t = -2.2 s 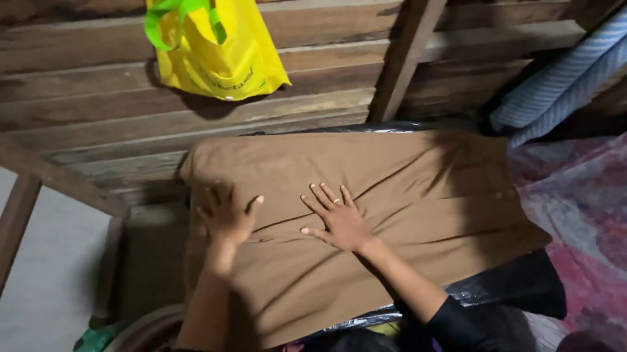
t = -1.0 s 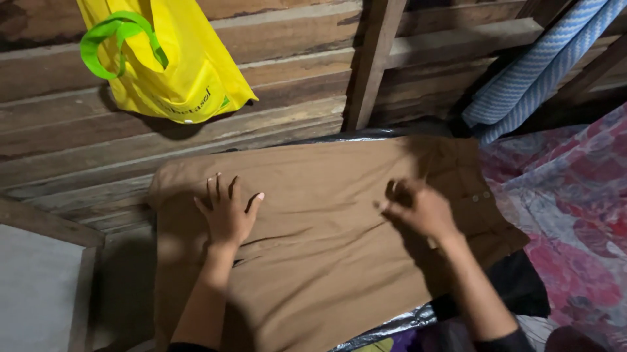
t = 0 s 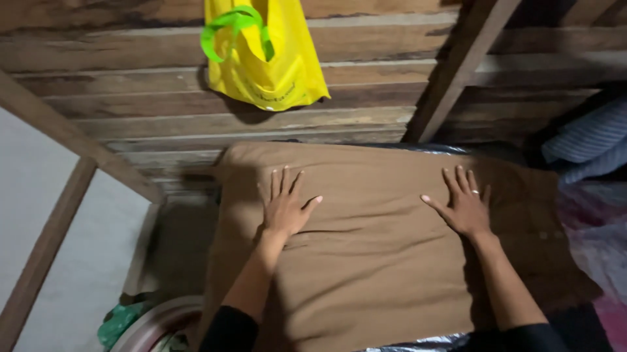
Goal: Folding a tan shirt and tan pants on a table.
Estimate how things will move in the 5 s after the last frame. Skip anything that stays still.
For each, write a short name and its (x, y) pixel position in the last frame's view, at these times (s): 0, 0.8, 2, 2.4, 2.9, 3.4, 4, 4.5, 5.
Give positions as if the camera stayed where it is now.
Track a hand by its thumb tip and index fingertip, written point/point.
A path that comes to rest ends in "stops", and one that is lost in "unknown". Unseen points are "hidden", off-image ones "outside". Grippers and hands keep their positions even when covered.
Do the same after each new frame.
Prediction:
left hand: (319, 200)/(301, 171) (296, 178)/(275, 158) (311, 196)/(291, 170) (319, 179)/(295, 158) (280, 181)/(256, 165) (326, 197)/(310, 172) (324, 200)/(303, 174) (275, 189)/(247, 175) (290, 204)/(266, 182)

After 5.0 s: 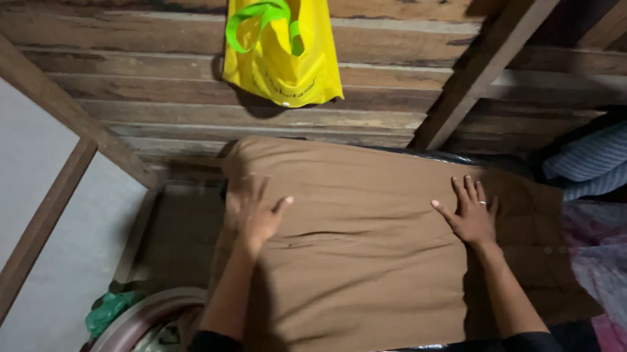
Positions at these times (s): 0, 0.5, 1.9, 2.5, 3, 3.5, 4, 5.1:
left hand: (294, 201)/(271, 177) (342, 190)/(325, 163) (340, 209)/(318, 181) (322, 190)/(293, 165) (310, 194)/(288, 167) (352, 205)/(335, 174) (324, 199)/(307, 173) (323, 199)/(306, 172)
right hand: (434, 205)/(456, 177) (433, 206)/(455, 177) (432, 204)/(454, 176) (431, 203)/(453, 176) (432, 205)/(453, 177) (433, 204)/(455, 177) (434, 203)/(454, 176) (465, 196)/(489, 176)

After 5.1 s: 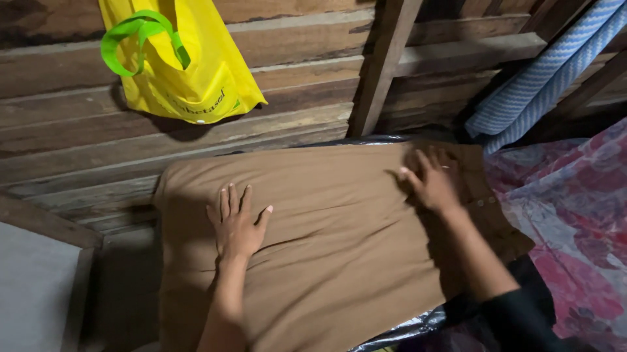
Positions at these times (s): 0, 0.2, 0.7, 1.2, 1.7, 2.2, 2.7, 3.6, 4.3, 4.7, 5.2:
tan pants: (328, 240) (327, 238) (327, 239) (328, 241) (328, 240) (336, 239) (335, 244) (342, 241) (344, 245) (340, 244) (334, 241)
left hand: (270, 209)/(247, 186) (270, 209)/(246, 185) (269, 210)/(246, 186) (270, 209)/(247, 186) (268, 209)/(245, 186) (271, 208)/(247, 185) (275, 208)/(251, 187) (276, 178)/(252, 160) (271, 188)/(249, 166) (251, 186)/(219, 172) (282, 199)/(255, 179)
right hand: (403, 172)/(419, 149) (374, 201)/(381, 170) (407, 165)/(423, 145) (380, 180)/(391, 151) (349, 171)/(356, 152) (366, 165)/(386, 142) (371, 166)/(390, 141) (372, 168)/(391, 143) (372, 171)/(392, 146) (371, 169)/(392, 144) (299, 202)/(295, 171)

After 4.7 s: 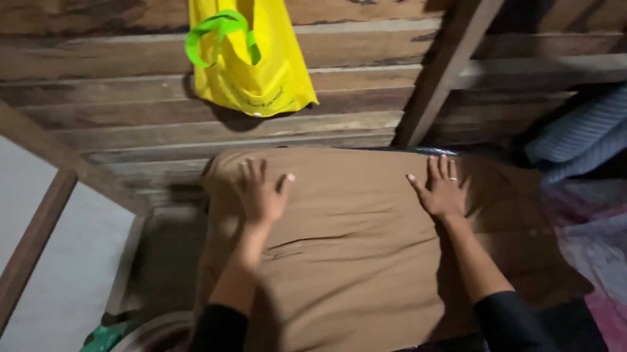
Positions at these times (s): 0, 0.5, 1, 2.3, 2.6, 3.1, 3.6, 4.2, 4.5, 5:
left hand: (290, 177)/(262, 159) (317, 194)/(294, 171) stops
right hand: (410, 178)/(435, 155) (334, 199)/(335, 169) (407, 189)/(416, 163) (412, 197)/(419, 169) (442, 185)/(457, 160) (391, 196)/(400, 167) (415, 181)/(433, 155) (415, 184)/(429, 159) (385, 189)/(395, 159) (418, 183)/(430, 157)

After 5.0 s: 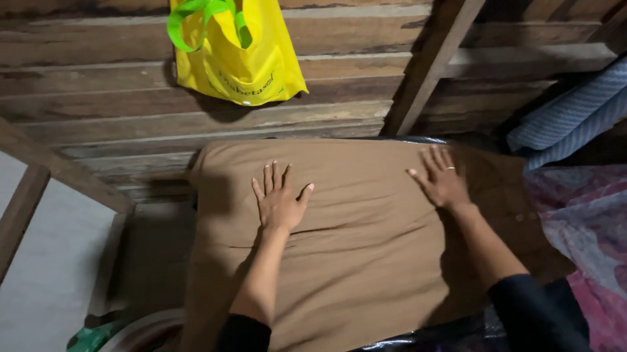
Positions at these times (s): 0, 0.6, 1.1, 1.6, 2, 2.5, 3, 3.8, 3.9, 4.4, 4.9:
left hand: (311, 187)/(287, 164) (311, 187)/(288, 166) (310, 187)/(287, 165) (310, 186)/(287, 165) (310, 187)/(287, 164) (301, 189)/(278, 167) (332, 180)/(309, 157) (281, 170)/(259, 149) (279, 173)/(257, 152) (264, 192)/(238, 170) (304, 205)/(284, 179)
right hand: (411, 174)/(423, 148) (384, 186)/(389, 158) (404, 178)/(414, 151) (402, 180)/(410, 153) (404, 174)/(418, 148) (375, 184)/(384, 156) stops

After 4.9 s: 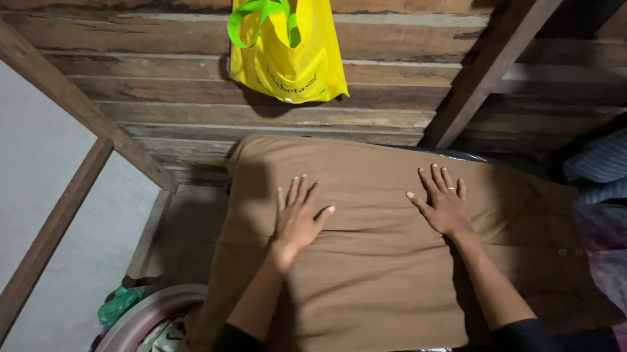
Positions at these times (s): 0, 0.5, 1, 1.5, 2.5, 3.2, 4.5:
left hand: (334, 208)/(317, 181) (301, 186)/(278, 166) (346, 201)/(329, 173) stops
right hand: (409, 197)/(422, 169) (410, 196)/(422, 169) (419, 194)/(432, 167) (487, 210)/(509, 183) (497, 210)/(507, 182) (483, 198)/(500, 174) (463, 218)/(478, 178)

